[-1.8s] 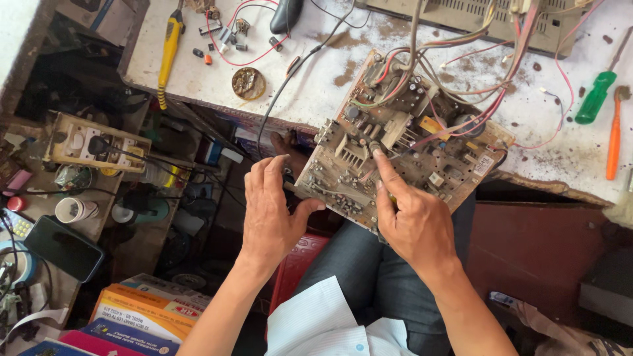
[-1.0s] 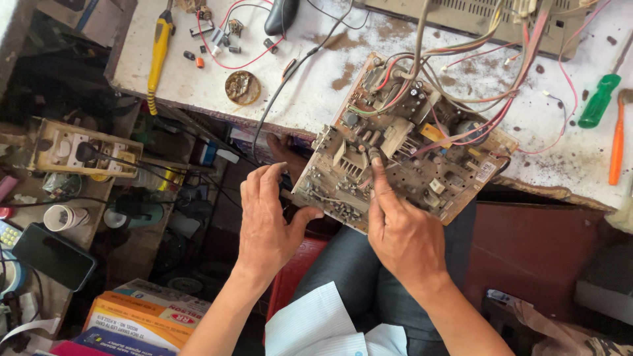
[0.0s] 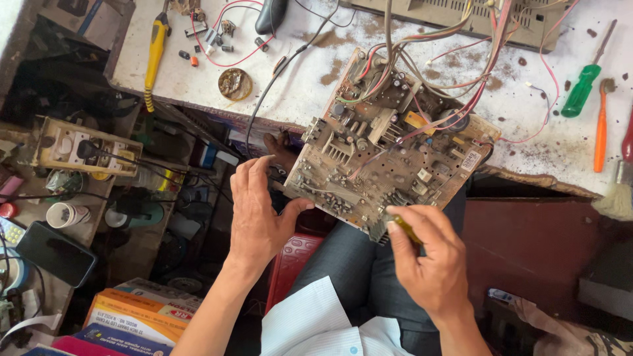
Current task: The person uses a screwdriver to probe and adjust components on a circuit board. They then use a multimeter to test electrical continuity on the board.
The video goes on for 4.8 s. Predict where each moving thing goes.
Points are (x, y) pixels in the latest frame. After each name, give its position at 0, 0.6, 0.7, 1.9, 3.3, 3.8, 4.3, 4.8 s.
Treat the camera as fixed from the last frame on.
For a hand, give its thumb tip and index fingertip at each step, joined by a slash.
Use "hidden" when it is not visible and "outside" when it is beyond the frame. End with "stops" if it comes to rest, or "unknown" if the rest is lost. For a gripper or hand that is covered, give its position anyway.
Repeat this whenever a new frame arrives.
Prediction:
small yellow screwdriver: (407, 229) (444, 236) (445, 238) (460, 253) (371, 172) (381, 173) (376, 176) (449, 231)
dusty brown circuit board: (391, 150) (384, 170) (383, 171) (385, 157) (379, 151) (383, 149) (379, 155) (361, 175)
left hand: (310, 202)/(268, 155) (306, 200)/(257, 150) (304, 201)/(257, 152) (314, 197)/(286, 177) (297, 201)/(294, 183) (298, 198)/(295, 182) (294, 205)/(292, 186) (266, 197)/(249, 180)
right hand: (392, 224)/(392, 207) (426, 224)/(433, 214) (428, 225)/(434, 215) (444, 240)/(449, 238) (370, 178)/(372, 165) (377, 167)/(379, 159) (373, 172)/(377, 165) (442, 219)/(433, 218)

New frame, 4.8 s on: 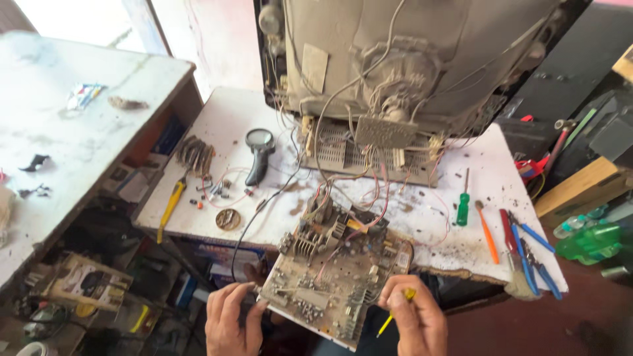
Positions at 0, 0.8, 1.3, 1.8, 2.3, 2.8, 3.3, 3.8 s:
small yellow screwdriver: (401, 306) (327, 341) (333, 349) (425, 339) (426, 313) (426, 298) (439, 307) (449, 298)
dusty brown circuit board: (334, 275) (343, 260) stops
left hand: (261, 299)/(249, 284) (247, 315)/(241, 307) (246, 308)/(243, 306) (241, 305)/(240, 303) (236, 309)/(237, 309) (234, 318)/(235, 318) (232, 323)/(231, 323) outside
right hand: (393, 296)/(388, 297) (313, 344)/(317, 335) (318, 352)/(323, 339) (407, 316)/(405, 331) (402, 259)/(401, 268) (435, 280)/(438, 284) (451, 276)/(453, 276) (454, 262)/(449, 257)

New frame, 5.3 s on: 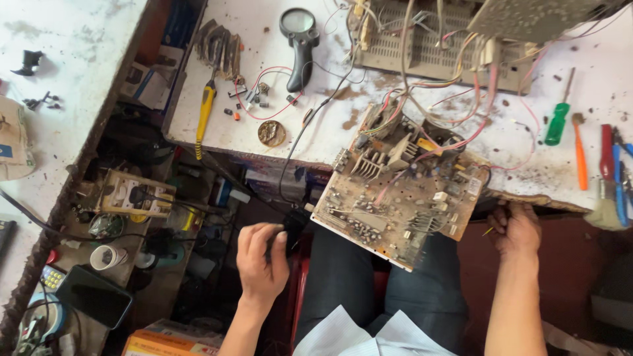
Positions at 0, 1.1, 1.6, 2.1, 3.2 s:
small yellow screwdriver: (492, 228) hidden hidden hidden (497, 282)
left hand: (280, 232)/(278, 227) (394, 268)/(384, 259) unknown
right hand: (513, 195)/(512, 196) (512, 342)/outside outside (464, 355)/outside (484, 275)/(486, 278)

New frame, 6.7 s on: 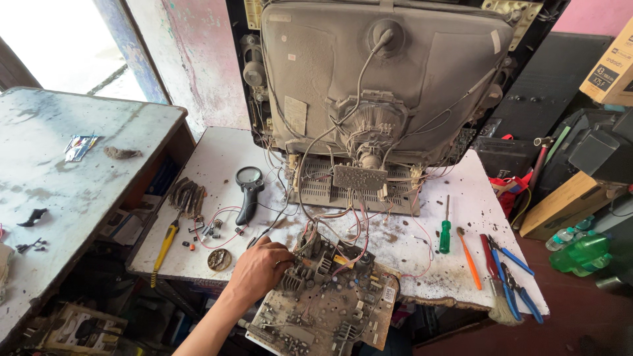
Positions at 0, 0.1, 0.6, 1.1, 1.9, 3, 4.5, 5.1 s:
small yellow screwdriver: hidden hidden outside (463, 348) (452, 353) (427, 342) (325, 299) hidden
dusty brown circuit board: (328, 302) (328, 302) (328, 302) (328, 302) (330, 288) (334, 284) (327, 281) (333, 296)
left hand: (288, 267)/(292, 259) (288, 263)/(292, 257) (237, 272)/(231, 268) (251, 336)/(242, 329) (268, 343)/(274, 326) (272, 346)/(276, 328) (270, 344)/(274, 328) (272, 352)/(277, 341)
right hand: (437, 342)/(446, 352) (437, 341)/(446, 351) outside (454, 350)/(456, 342) (446, 352)/(449, 347) (430, 338)/(428, 338) (317, 299)/(326, 291) (313, 303)/(309, 284)

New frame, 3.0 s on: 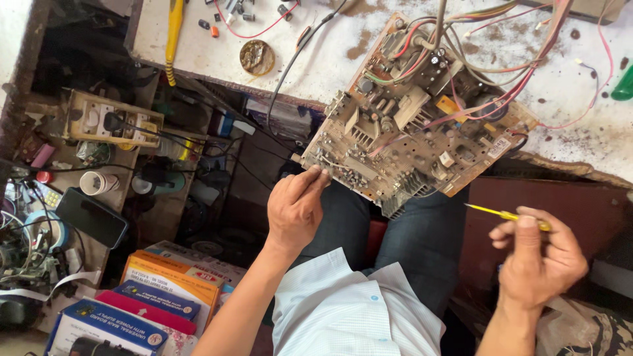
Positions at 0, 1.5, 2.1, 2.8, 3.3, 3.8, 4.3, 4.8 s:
small yellow screwdriver: (514, 218) (407, 155) hidden hidden hidden hidden hidden hidden
dusty brown circuit board: (413, 129) (408, 123) (400, 139) (396, 133) stops
left hand: (318, 188)/(326, 171) (317, 187)/(324, 172) (315, 188)/(322, 179) (319, 177)/(322, 169) stops
right hand: (523, 215)/(518, 213) (395, 153)/(412, 144) (388, 158)/(394, 135) (380, 165)/(387, 144) (385, 162)/(382, 137) (390, 166)/(379, 134) (367, 166)/(385, 144) (396, 167)/(374, 138)

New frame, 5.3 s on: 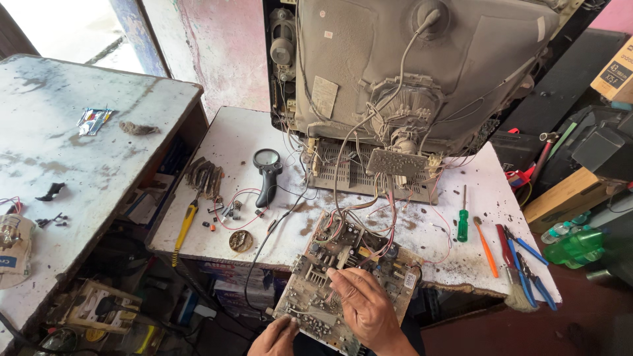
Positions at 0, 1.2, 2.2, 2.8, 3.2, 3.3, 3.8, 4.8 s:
small yellow screwdriver: hidden hidden hidden (375, 295) (373, 293) (372, 292) (362, 300) hidden
dusty brown circuit board: (346, 282) (355, 265) (355, 263) (355, 261) (354, 260) (352, 260) (349, 260) (345, 260)
left hand: (291, 329)/(293, 322) (297, 314)/(302, 303) stops
right hand: (341, 291)/(331, 271) (345, 355)/(353, 337) outside/(358, 338) (369, 286)/(363, 263) (368, 287)/(363, 265) (365, 287)/(362, 264) (351, 291)/(347, 267) (346, 287)/(338, 251)

